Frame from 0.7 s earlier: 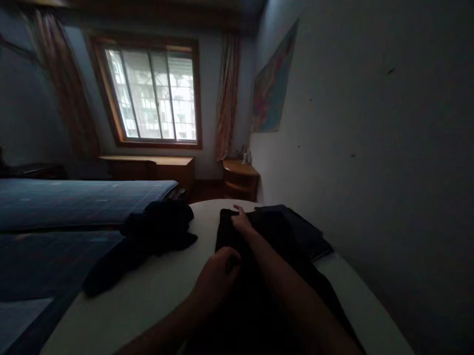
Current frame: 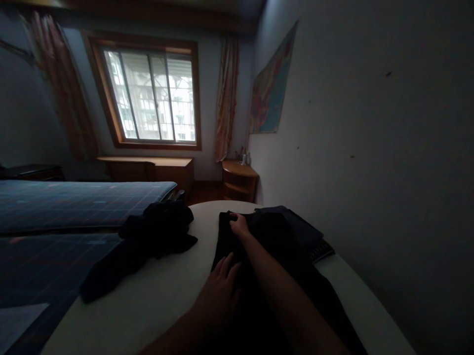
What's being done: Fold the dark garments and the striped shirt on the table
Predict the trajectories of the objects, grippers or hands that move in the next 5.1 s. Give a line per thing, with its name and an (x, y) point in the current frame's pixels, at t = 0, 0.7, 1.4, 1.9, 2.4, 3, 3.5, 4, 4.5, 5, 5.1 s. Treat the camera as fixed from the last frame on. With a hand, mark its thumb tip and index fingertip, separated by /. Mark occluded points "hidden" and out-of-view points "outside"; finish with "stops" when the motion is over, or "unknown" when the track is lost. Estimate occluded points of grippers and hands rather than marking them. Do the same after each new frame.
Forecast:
black long-sleeved top: (263, 271) (263, 269) (265, 274) (266, 283) (266, 284) (262, 289) (261, 291) (254, 281) (244, 279) (248, 274) (248, 275)
left hand: (234, 291)/(241, 265) (247, 298)/(240, 269) (247, 301)/(239, 270) (246, 289)/(239, 266) (273, 248)/(273, 237) (286, 226)/(273, 220) (272, 216)/(268, 216) unknown
right hand: (227, 219)/(228, 215) (224, 212)/(227, 213) (221, 228)/(222, 221) (276, 232)/(276, 224) (298, 257)/(303, 259) (297, 269)/(283, 251) (296, 271)/(290, 254) (271, 291)/(266, 267) (261, 321)/(252, 285) (260, 342)/(250, 308) (266, 347)/(256, 314)

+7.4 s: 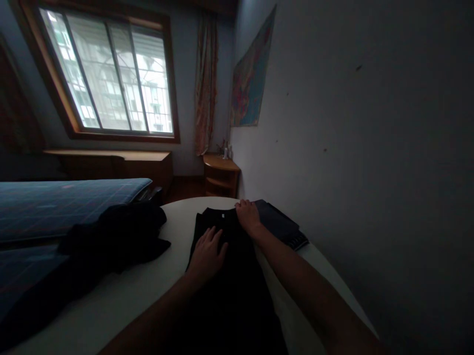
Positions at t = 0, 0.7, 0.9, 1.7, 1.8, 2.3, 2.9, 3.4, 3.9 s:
black long-sleeved top: (230, 276) (218, 279) (213, 272) (214, 281) (214, 285) (214, 286) (214, 291) stops
left hand: (223, 244)/(220, 230) (192, 224)/(199, 220) (188, 217)/(195, 213) (203, 292)/(201, 278) (197, 312)/(199, 290) (192, 354)/(208, 317) outside outside outside
right hand: (240, 210)/(238, 208) (239, 241)/(229, 235) (230, 230)/(223, 227) (229, 282)/(229, 270) (234, 301)/(232, 278) (250, 324)/(235, 291) outside/(233, 354) outside outside

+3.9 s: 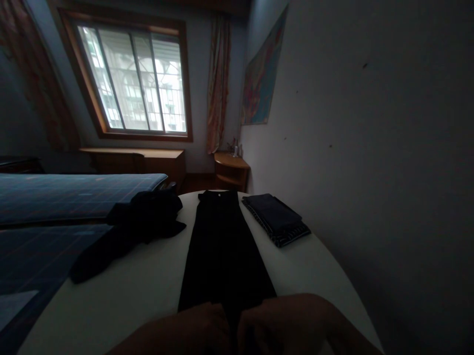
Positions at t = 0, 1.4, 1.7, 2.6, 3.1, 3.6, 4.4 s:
right hand: outside (240, 271)/(238, 267) (227, 279)/(213, 269) (224, 274)/(220, 271) (221, 232)/(220, 230) (220, 225)/(218, 221) (232, 255)/(225, 253)

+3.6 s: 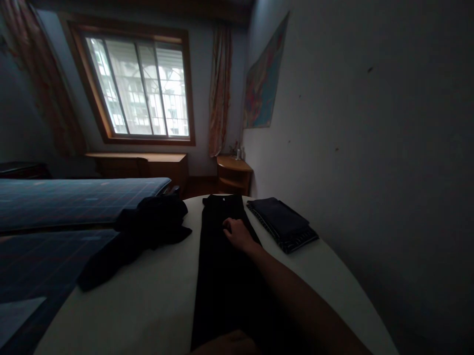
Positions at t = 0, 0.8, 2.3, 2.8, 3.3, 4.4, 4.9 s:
right hand: (226, 231)/(224, 226) (239, 261)/(232, 259) unknown

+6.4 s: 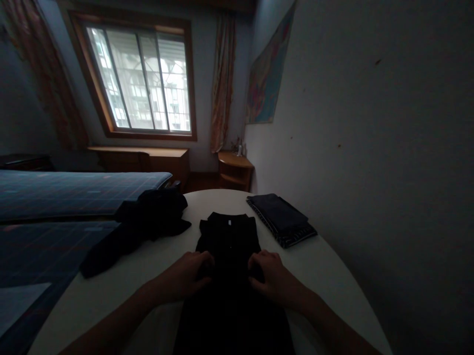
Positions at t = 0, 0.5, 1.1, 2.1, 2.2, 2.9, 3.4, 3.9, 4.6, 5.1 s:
black long-sleeved top: (232, 281) (232, 278) (233, 261) (230, 261) (231, 262) (231, 269) (230, 269) (229, 269) (230, 269) (228, 263)
left hand: (205, 280)/(212, 270) (211, 275)/(218, 270) (218, 216)/(220, 213) (207, 217)/(204, 209) (206, 220)/(200, 211) (200, 221)/(201, 222) (203, 228)/(201, 221) (204, 234)/(208, 226) (217, 238)/(212, 223) (210, 214)/(204, 209)
right hand: (253, 281)/(250, 273) (244, 269)/(235, 266) (238, 211)/(233, 207) (239, 216)/(238, 209) (241, 219)/(242, 210) (255, 226)/(250, 219) (255, 228)/(252, 219) (252, 227)/(247, 219) (226, 229)/(227, 217) (236, 217)/(234, 213)

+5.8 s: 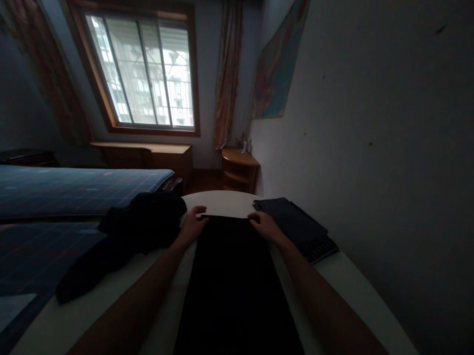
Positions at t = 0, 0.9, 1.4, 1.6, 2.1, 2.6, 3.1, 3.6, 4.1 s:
black long-sleeved top: (233, 276) (236, 272) (236, 268) (236, 283) (233, 294) (232, 297) (234, 289) stops
left hand: (208, 219)/(207, 210) (215, 222)/(216, 216) (210, 218)/(214, 209) (199, 243)/(211, 233) (179, 313)/(211, 303) (196, 310)/(205, 297) (191, 257)/(199, 246) (191, 254)/(195, 253) (203, 294)/(215, 272)
right hand: (250, 220)/(247, 217) (249, 219)/(247, 212) (261, 218)/(258, 209) (270, 252)/(265, 241) (284, 335)/(256, 311) (276, 319)/(269, 303) (273, 257)/(262, 248) (272, 255)/(263, 252) (259, 289)/(251, 264)

